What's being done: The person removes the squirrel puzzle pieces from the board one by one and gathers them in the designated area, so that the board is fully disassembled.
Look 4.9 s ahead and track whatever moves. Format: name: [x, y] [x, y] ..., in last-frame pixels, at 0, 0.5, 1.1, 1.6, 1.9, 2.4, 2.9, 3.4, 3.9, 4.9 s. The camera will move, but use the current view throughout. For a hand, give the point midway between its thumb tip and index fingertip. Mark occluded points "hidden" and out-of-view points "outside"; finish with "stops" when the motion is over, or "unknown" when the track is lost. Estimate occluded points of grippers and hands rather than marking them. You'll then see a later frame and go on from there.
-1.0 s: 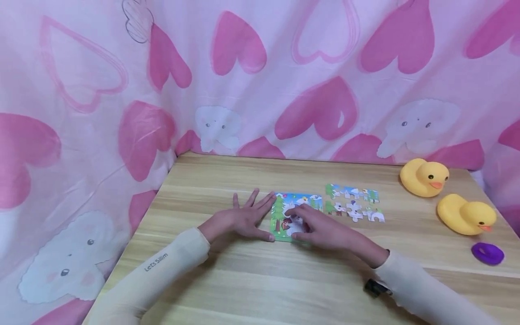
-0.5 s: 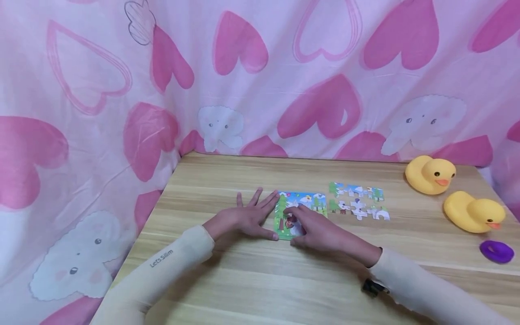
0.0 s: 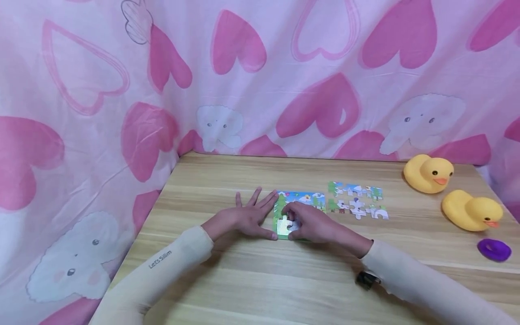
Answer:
puzzle piece with tree trunk and grass: [284, 226] [286, 224] [293, 222] [337, 214] [340, 222] stops
right hand: [286, 227] [286, 228] [295, 221] [338, 217] [343, 224] [341, 225] [320, 226] [301, 232] stops

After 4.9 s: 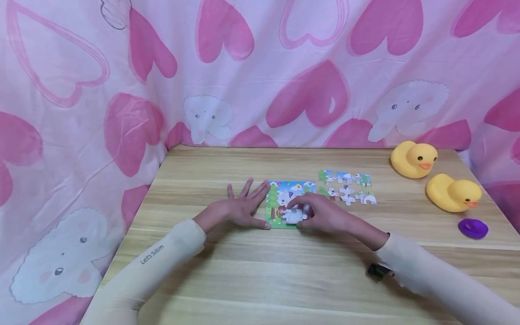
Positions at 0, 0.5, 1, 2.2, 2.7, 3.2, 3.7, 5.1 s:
puzzle piece with white squirrel body: [294, 216] [319, 214] [351, 210] hidden hidden [356, 214] stops
puzzle piece with tail base and grass: [310, 218] [310, 218] [310, 218] [310, 218] [310, 218] [310, 218] [312, 214] [351, 210]
right hand: [294, 219] [320, 217] [352, 214] [330, 212] [311, 219] [308, 220] [309, 218] [353, 211]

